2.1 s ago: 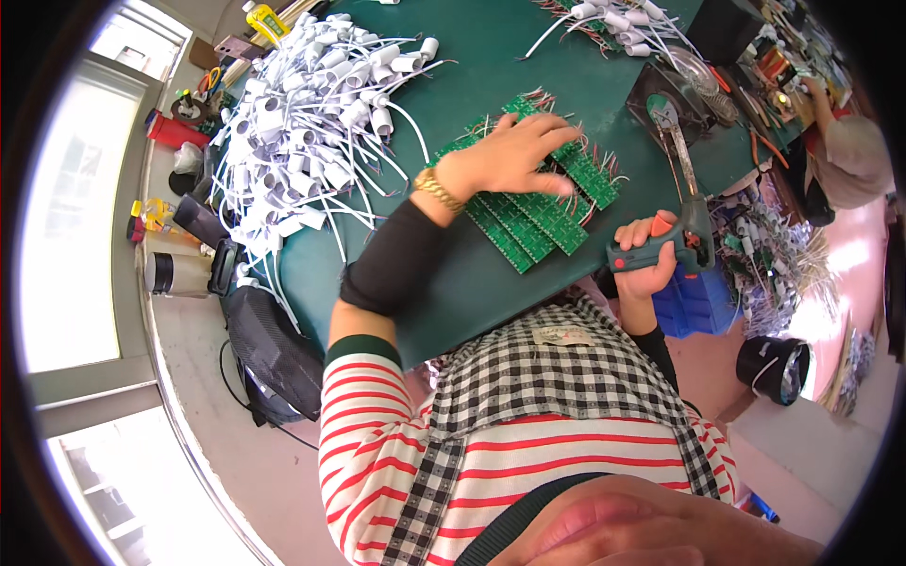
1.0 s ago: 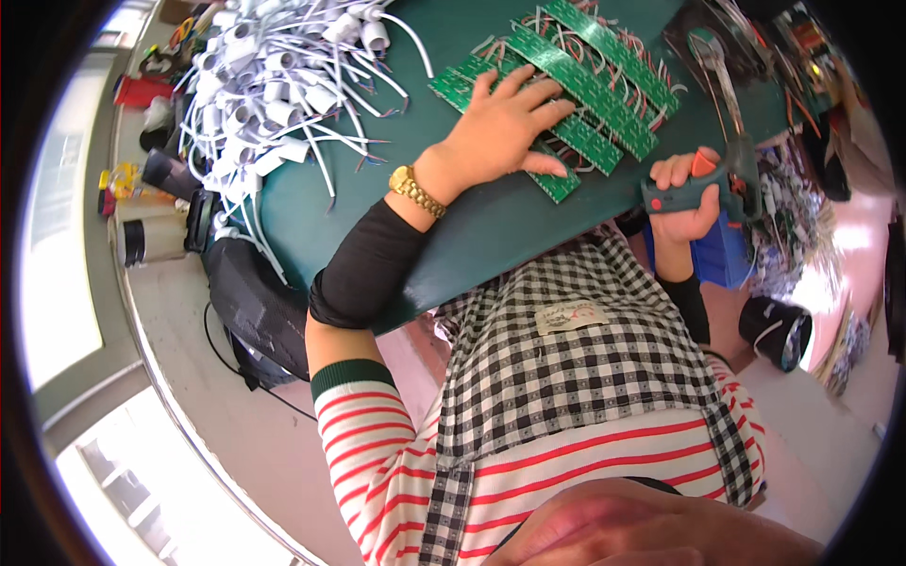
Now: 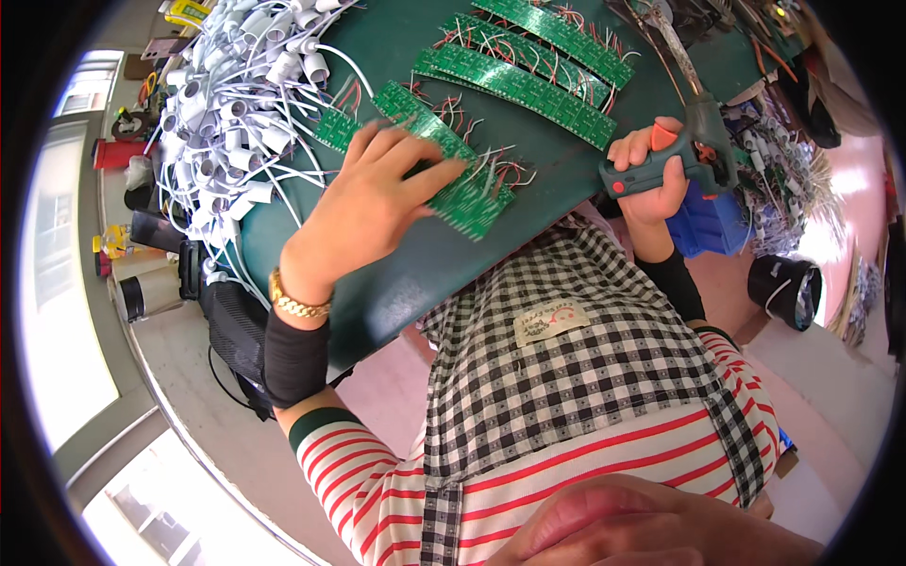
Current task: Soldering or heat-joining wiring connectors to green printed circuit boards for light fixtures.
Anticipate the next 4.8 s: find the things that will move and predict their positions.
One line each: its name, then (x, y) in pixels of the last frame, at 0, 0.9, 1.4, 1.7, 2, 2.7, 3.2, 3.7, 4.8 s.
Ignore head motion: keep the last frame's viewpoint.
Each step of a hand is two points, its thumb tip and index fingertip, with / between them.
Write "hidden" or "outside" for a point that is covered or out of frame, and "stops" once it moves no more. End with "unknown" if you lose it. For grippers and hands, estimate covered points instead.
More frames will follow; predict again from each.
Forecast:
dark green soldering gun with orange trigger: (701, 144) (699, 148) (700, 160) (696, 156) (693, 153) (502, 97) (540, 158) (530, 158) (506, 145)
green circuit board strip: (411, 177) (436, 173) stops
green circuit board strip: (436, 134) (469, 117) stops
white lamp socket with cable: hidden (280, 65) (201, 177) (349, 193) (354, 142) (352, 160) stops
left hand: (430, 216)/(459, 159) (285, 77)/(279, 56) (184, 167)/(198, 148) (358, 183)/(354, 173) (373, 150)/(370, 142) (359, 151)/(355, 149) (358, 157)/(354, 156) stops
right hand: (680, 162)/(659, 118) (681, 171)/(660, 121) (675, 181)/(655, 134) (676, 175)/(656, 127) (673, 188)/(640, 137) (476, 167)/(451, 125) (516, 219)/(495, 172) (500, 219)/(499, 182) (487, 212)/(482, 202)

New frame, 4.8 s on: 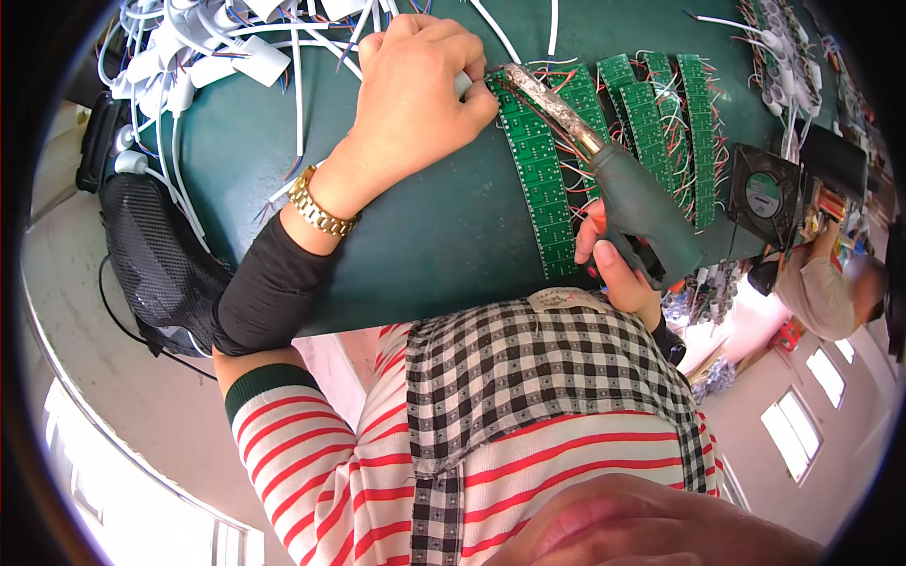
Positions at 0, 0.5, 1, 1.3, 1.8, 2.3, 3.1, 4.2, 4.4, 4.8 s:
dark green soldering gun with orange trigger: (644, 212) (650, 208) (674, 217) (659, 187) (635, 177) (657, 196) (682, 241) (673, 247) stops
white lamp socket with cable: (463, 85) (467, 80) (472, 70) (472, 65) (470, 66) (467, 65) (459, 60) (423, 60) stops
left hand: (471, 86)/(470, 78) (466, 78)/(469, 71) (474, 73)/(476, 68) (476, 66)/(477, 60) (479, 68)/(480, 61) (477, 67)/(481, 62) (470, 61)/(473, 57) (472, 37)/(463, 21) outside outside
right hand: (589, 243)/(586, 230) (597, 238)/(595, 211) (636, 251)/(625, 198) (622, 216)/(612, 179) (593, 215)/(593, 185) (610, 224)/(606, 191) (647, 262)/(643, 215) (640, 264)/(636, 223) stops

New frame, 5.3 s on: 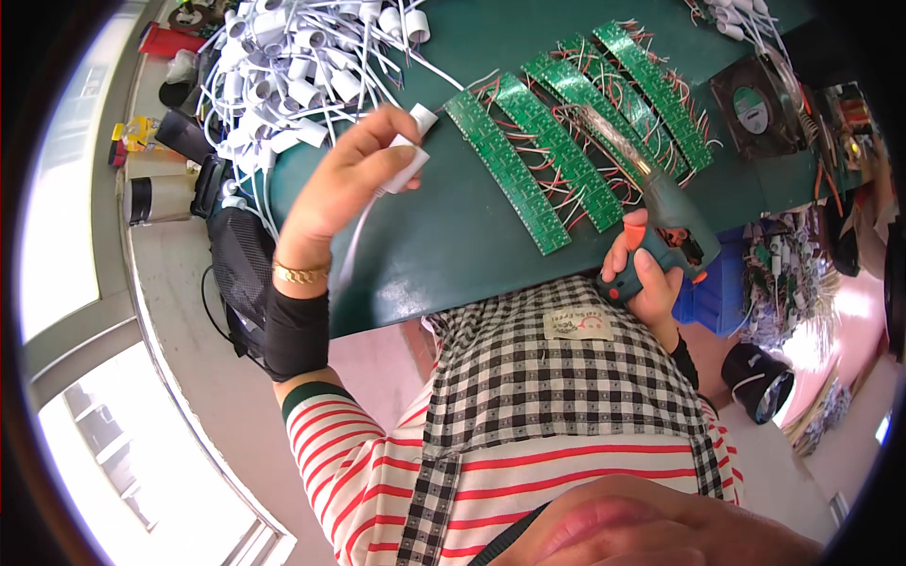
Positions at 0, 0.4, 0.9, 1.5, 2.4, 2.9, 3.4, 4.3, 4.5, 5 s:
dark green soldering gun with orange trigger: (677, 224) (678, 210) (648, 169) (631, 170) (611, 186) (614, 185) (611, 191) (652, 189) (664, 196) (666, 230)
white lamp socket with cable: (403, 161) (424, 119) (440, 137) (440, 140) (439, 137) (440, 136) (441, 135) (451, 135) (451, 137) (436, 141)
left hand: (408, 145)/(415, 140) (447, 137)/(450, 127) (456, 137)/(451, 129) (454, 132)/(447, 132) (451, 131)/(443, 125) (451, 130)/(444, 125) (451, 129)/(445, 126) (462, 129)/(455, 128) (462, 131)/(455, 127) (412, 37)/(440, 28)
right hand: (640, 250)/(630, 213) (639, 243)/(627, 204) (608, 209)/(591, 174) (591, 212)/(584, 177) (572, 233)/(571, 226) (575, 234)/(573, 204) (574, 238)/(573, 228) (608, 230)/(601, 192) (621, 231)/(615, 194) (629, 253)/(632, 224)

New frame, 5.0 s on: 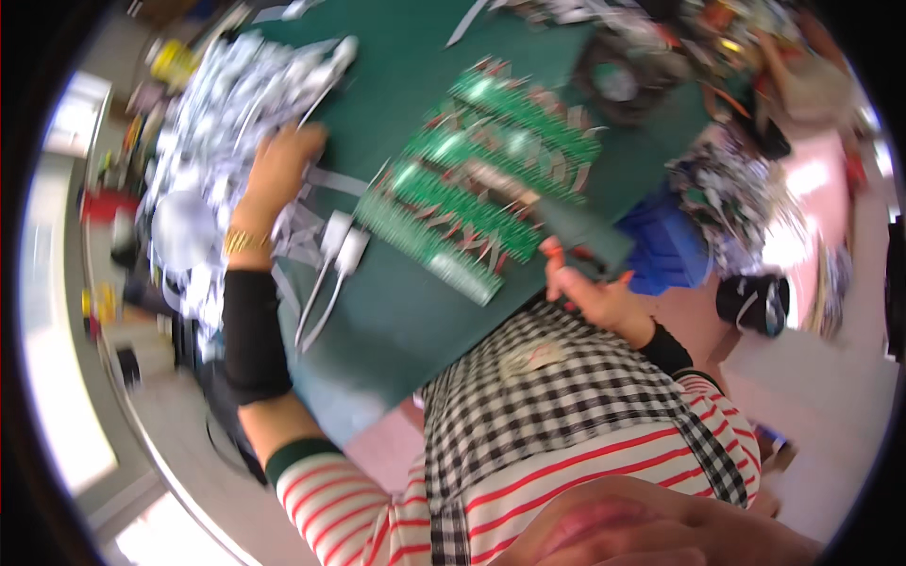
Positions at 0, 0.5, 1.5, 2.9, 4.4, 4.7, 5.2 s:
dark green soldering gun with orange trigger: (583, 241) (579, 230) (553, 223) (521, 252) (539, 229) (552, 222) (589, 221)
white lamp socket with cable: hidden (244, 123) (375, 249) (364, 251) (366, 248) stops
left hand: (300, 156)/(320, 138) (236, 135)/(233, 117) (379, 237)/(377, 235) stops
right hand: (558, 278)/(551, 250) (562, 266)/(550, 244) (532, 271)/(514, 241) (502, 298)/(497, 284) (510, 283)/(502, 254) (530, 270)/(516, 236) (570, 264)/(547, 231)

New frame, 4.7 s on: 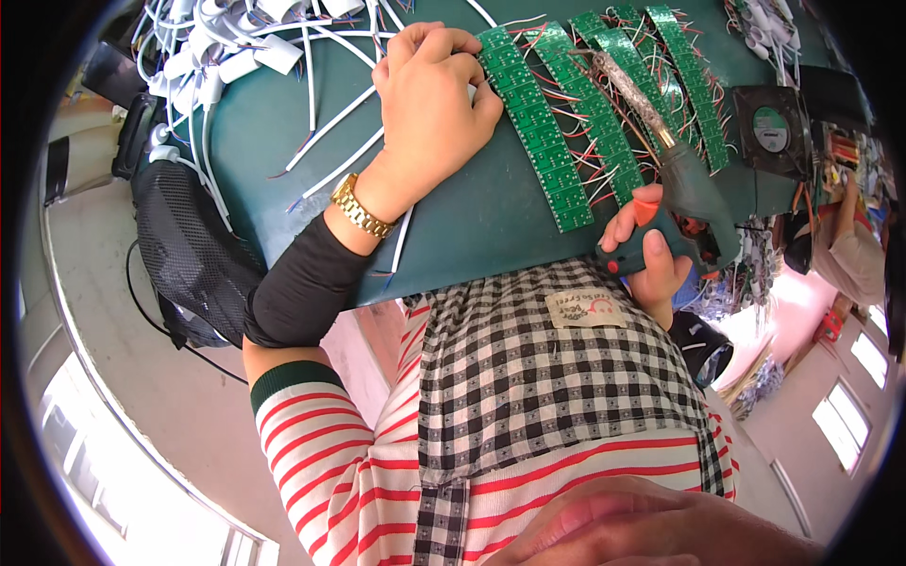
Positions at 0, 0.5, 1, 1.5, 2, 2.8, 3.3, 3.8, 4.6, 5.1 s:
dark green soldering gun with orange trigger: (694, 205) (708, 223) (718, 235) (710, 246) (719, 237) (696, 239) (682, 219) (676, 211) (697, 227) (681, 214)
white lamp socket with cable: (471, 93) (466, 93) (487, 42) (452, 100) (452, 100) (452, 100) (462, 82) (459, 92) (466, 100) (470, 105)
white lamp socket with cable: hidden hidden hidden hidden (491, 188) hidden hidden hidden (507, 33) (507, 33)
left hand: (477, 84)/(472, 84) (473, 86)/(468, 86) (482, 68)/(476, 52) outside (342, 189)/(354, 177) (479, 185)/(487, 178) (482, 103)/(481, 96) (421, 151)/(424, 146) (442, 17)/(448, 9) (489, 115)/(499, 85)
right hand: (650, 234)/(641, 189) (675, 249)/(664, 202) (685, 253)/(681, 215) (677, 260)/(678, 225) (683, 247)/(682, 212) (656, 255)/(653, 217) (641, 244)/(632, 204) (635, 241)/(625, 201) (655, 250)/(649, 210) (641, 240)/(632, 203)

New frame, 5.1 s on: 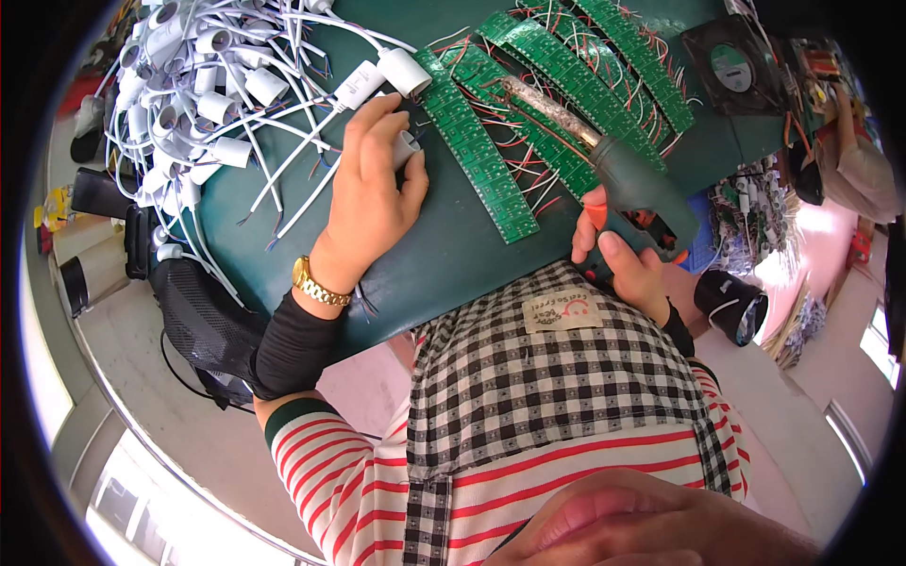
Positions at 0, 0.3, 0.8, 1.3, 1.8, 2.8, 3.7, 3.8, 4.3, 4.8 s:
dark green soldering gun with orange trigger: (640, 195) (625, 194) (626, 196) (603, 205) (600, 206) (628, 199) (634, 204) (634, 205) (628, 206) (622, 207)
white lamp socket with cable: (405, 146) (398, 141) (412, 146) (415, 135) (415, 133) (416, 129) (410, 137) (409, 138) (403, 130) hidden
left hand: (420, 153)/(416, 124) (417, 152)/(418, 135) (419, 137)/(419, 126) (426, 130)/(425, 121) (425, 128)/(423, 120) (421, 125)/(419, 117) (426, 134)/(418, 125) (430, 137)/(419, 125) (422, 139)/(428, 125) (418, 136)/(423, 124)
right hand: (599, 235)/(586, 197) (586, 238)/(571, 197) (586, 240)/(572, 200) (563, 248)/(556, 213) (561, 246)/(561, 231) (581, 240)/(571, 193) (589, 242)/(579, 203) (588, 243)/(578, 205) (582, 243)/(573, 202) (573, 245)/(564, 203)

